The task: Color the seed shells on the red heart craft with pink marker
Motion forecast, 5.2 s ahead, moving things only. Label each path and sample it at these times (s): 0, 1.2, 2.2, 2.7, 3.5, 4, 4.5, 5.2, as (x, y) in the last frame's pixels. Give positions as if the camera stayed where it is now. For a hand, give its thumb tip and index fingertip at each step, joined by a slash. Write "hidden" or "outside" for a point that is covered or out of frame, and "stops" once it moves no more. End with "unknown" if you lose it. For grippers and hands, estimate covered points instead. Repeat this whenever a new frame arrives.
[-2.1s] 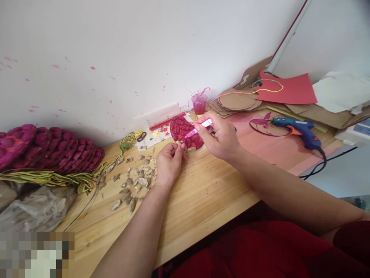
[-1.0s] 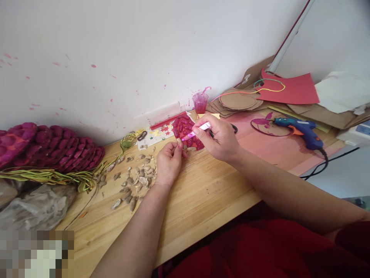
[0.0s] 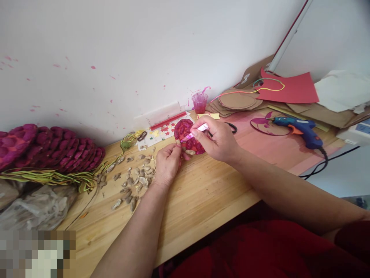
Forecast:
red heart craft covered with seed shells: (189, 136) (187, 136) (184, 137) (185, 137) (182, 137) (181, 134) (180, 134) (178, 135)
left hand: (182, 143)/(185, 155) (182, 145)/(183, 156) (181, 144)/(182, 155) (181, 144)/(182, 154) (181, 144)/(183, 153) (182, 143)/(182, 153) (180, 141)/(180, 151) (178, 142)/(180, 149)

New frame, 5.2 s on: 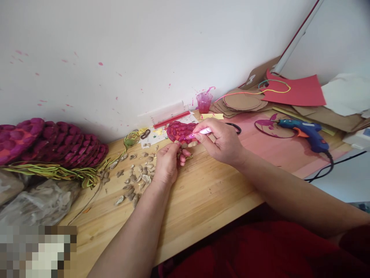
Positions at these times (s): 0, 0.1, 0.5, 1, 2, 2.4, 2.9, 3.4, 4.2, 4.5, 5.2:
red heart craft covered with seed shells: (182, 134) (183, 133) (182, 134) (182, 133) (184, 132) (183, 133) (183, 133) (188, 134) stops
left hand: (183, 141)/(184, 148) (183, 141)/(184, 147) (182, 141)/(184, 148) (183, 141)/(184, 148) (186, 141)/(187, 150) (185, 140)/(185, 148) (184, 140)/(184, 149) (187, 141)/(186, 153) (187, 141)/(189, 154) (187, 142)/(188, 154) (186, 141)/(186, 151)
right hand: (196, 134)/(196, 136) (196, 134)/(196, 136) (196, 135)/(196, 136) (196, 133)/(196, 134) (196, 134)/(195, 135) (196, 135)/(196, 136) (196, 134)/(197, 135) (199, 128)/(200, 129) (198, 129)/(200, 131) stops

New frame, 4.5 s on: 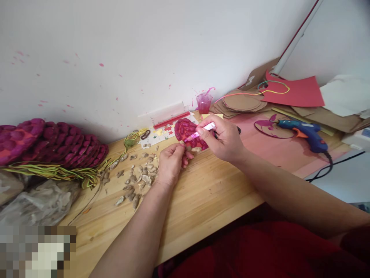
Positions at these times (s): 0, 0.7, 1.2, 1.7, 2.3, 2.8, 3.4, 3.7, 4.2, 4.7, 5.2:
red heart craft covered with seed shells: (190, 134) (188, 134) (183, 134) (182, 134) (181, 130) (173, 127) (172, 126) stops
pink and white marker: (201, 132) (200, 133) (199, 133) (200, 132) (200, 131) (211, 83) (204, 95) (204, 94) (208, 85) (203, 120) (198, 131)
left hand: (187, 142)/(189, 154) (186, 141)/(186, 151) (184, 140)/(184, 150) (183, 140)/(185, 151) (186, 140)/(187, 152) (179, 136)/(182, 148) (179, 136)/(182, 147) (178, 135)/(182, 146) (177, 135)/(181, 145) (176, 135)/(177, 142) (178, 136)/(176, 143)
right hand: (199, 129)/(201, 131) (198, 130)/(199, 132) (198, 131)/(197, 132) (199, 131)/(198, 133) (199, 130)/(199, 131) (210, 77)/(211, 82) (200, 98)/(204, 97) (200, 97)/(204, 97) (205, 85)/(207, 89) (202, 115)/(204, 118) (199, 130)/(198, 130)

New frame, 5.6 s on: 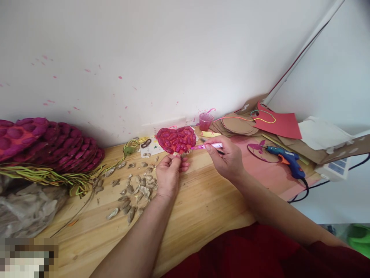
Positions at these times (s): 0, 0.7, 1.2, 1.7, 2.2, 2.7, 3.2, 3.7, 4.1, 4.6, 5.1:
pink and white marker: (207, 147) (207, 149) (208, 147) (209, 146) (204, 151) (203, 152) (204, 151) (201, 153) (201, 155) (201, 154) (204, 152)
left hand: (184, 152)/(178, 158) (183, 152)/(178, 159) (182, 152)/(177, 158) (182, 152)/(178, 157) (182, 152)/(178, 156) (183, 152)/(179, 156) (184, 153)/(180, 157) (183, 154)/(180, 158) (189, 156)/(184, 161) stops
right hand: (207, 145)/(206, 145) (207, 147)/(206, 147) (208, 146)/(207, 145) (208, 146)/(207, 146) (205, 150)/(204, 151) (203, 152)/(201, 152) (204, 151)/(202, 151) (202, 153)/(199, 153) (200, 154)/(199, 155) (200, 153)/(199, 154) (203, 151)/(203, 152)

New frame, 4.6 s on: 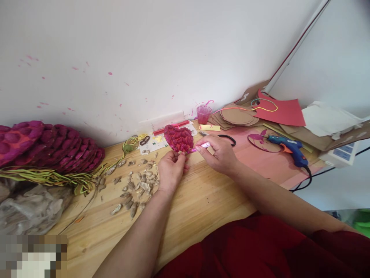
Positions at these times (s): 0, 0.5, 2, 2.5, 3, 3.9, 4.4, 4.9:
red heart craft covered with seed shells: (179, 139) (180, 139) (174, 135) stops
pink and white marker: (199, 148) (201, 146) (202, 145) (203, 143) (203, 145) (208, 140) (207, 139) (204, 141)
left hand: (187, 151)/(184, 157) (185, 150)/(183, 156) (180, 149)/(180, 152) (180, 148)/(179, 151) (179, 147)/(178, 151) (178, 148)/(177, 150) (180, 148)/(178, 151) (182, 148)/(179, 151)
right hand: (198, 147)/(197, 148) (201, 144)/(200, 146) (202, 144)/(200, 145) (202, 144)/(200, 144) (202, 144)/(200, 144) (206, 140)/(205, 138) stops

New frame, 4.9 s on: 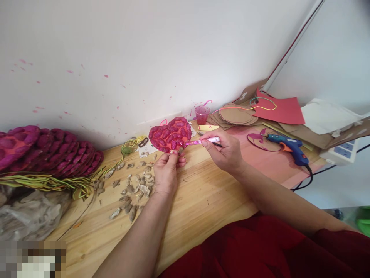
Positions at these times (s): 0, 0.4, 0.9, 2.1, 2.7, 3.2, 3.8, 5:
pink and white marker: (203, 141) (206, 138) (206, 140) (209, 136) (208, 138) (208, 138) (208, 137) (206, 141)

